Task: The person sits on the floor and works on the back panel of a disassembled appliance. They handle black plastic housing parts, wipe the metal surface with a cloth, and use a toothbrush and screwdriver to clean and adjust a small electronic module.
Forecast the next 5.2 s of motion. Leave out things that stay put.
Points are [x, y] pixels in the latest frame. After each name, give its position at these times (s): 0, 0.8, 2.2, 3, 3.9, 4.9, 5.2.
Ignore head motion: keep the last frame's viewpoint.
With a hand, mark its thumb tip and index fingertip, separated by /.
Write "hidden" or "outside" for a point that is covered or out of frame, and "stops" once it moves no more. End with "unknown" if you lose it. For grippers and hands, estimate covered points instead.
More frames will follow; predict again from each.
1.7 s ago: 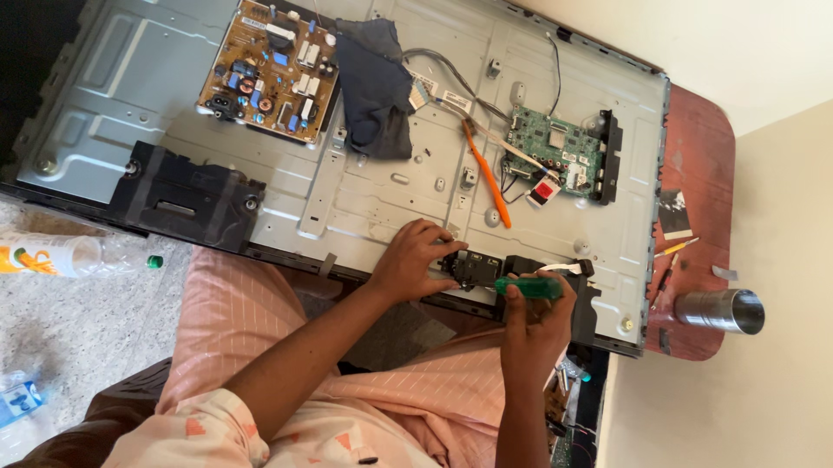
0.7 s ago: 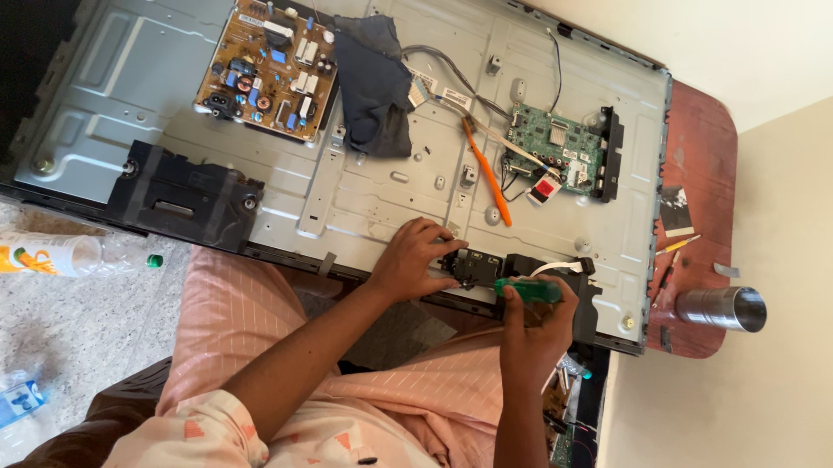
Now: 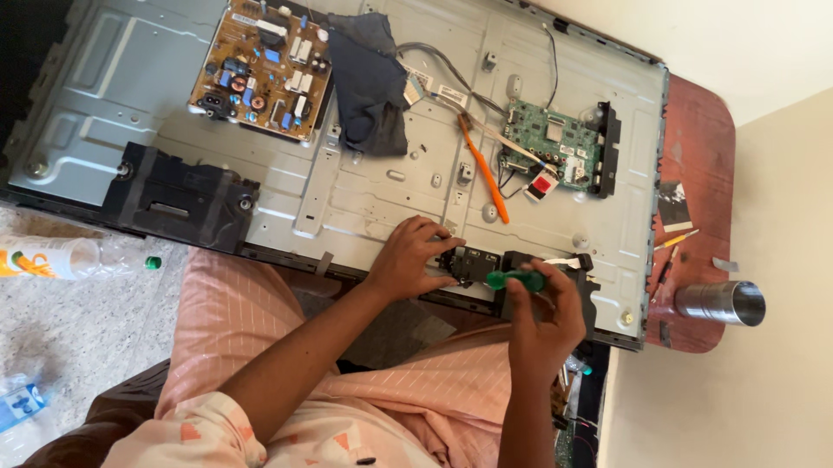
right hand: [514, 279]/[538, 262] [533, 282]/[548, 259] [523, 281]/[532, 254] [522, 278]/[530, 255] [511, 274]/[525, 264] [534, 303]/[530, 270] [518, 287]/[523, 267]

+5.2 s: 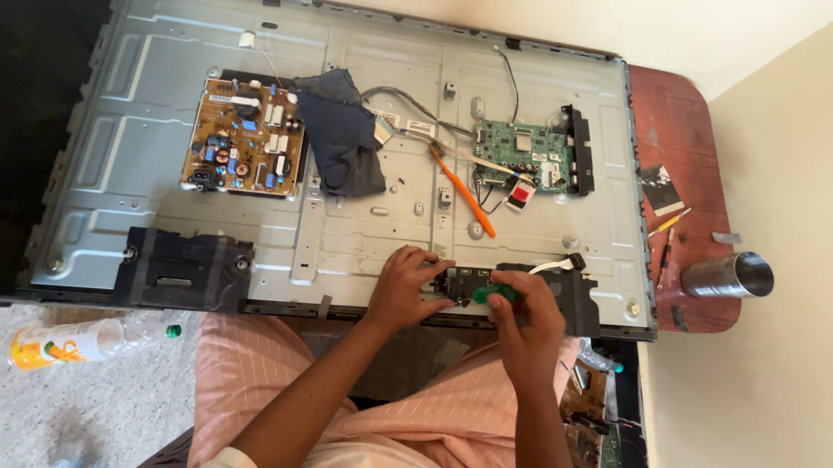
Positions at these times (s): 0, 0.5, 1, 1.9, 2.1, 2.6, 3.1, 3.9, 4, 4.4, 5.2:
green-handled screwdriver: [487, 294] [495, 293] [484, 288] [759, 332] [714, 337] [679, 317] [697, 288] [693, 261] [689, 264] [672, 265] [667, 268]
dark blue cloth: [340, 134] [340, 134] [340, 134] [340, 134] [340, 134] [340, 134] [340, 134] [340, 134] [340, 134] [340, 134] [356, 155]
left hand: [451, 306]/[451, 261] [451, 308]/[451, 264] [451, 308]/[452, 264] [463, 298]/[449, 243] [455, 299]/[449, 262] [470, 300]/[465, 262] [429, 269]/[415, 227] [421, 264]/[412, 229] [422, 264]/[413, 228] [417, 263]/[409, 228] [340, 176]/[339, 156]
right hand: [498, 293]/[499, 273] [500, 288]/[521, 267] [492, 286]/[503, 261] [727, 377]/[757, 400] [721, 387]/[730, 396] [683, 360]/[690, 365] [702, 324]/[719, 325] [685, 278]/[705, 284] [683, 280]/[703, 285] [660, 286]/[665, 276] [567, 322]/[589, 297]

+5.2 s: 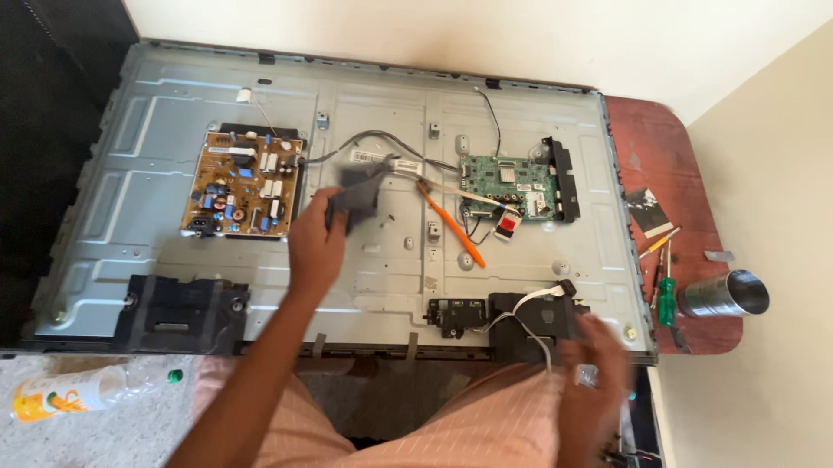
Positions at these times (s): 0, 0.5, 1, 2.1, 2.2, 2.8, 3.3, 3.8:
dark blue cloth: [357, 194] [400, 299] [372, 296] [349, 215] [324, 221] [328, 257] [382, 284] [363, 274]
orange toothbrush: [452, 225] [452, 225] [452, 225] [452, 225] [452, 225] [452, 225] [446, 215] [454, 200]
left hand: [341, 214]/[339, 196] [394, 310]/[398, 271] [292, 249]/[274, 221] [317, 276]/[298, 239] [313, 277]/[291, 238] [307, 275]/[291, 239] [384, 312]/[379, 281] [363, 297]/[356, 271]
right hand: [564, 346]/[583, 319] [405, 308]/[411, 271] [398, 317]/[374, 288] [326, 238]/[343, 191] [317, 248]/[321, 196] [302, 298]/[296, 258] [446, 250]/[440, 230] [466, 231]/[462, 214]

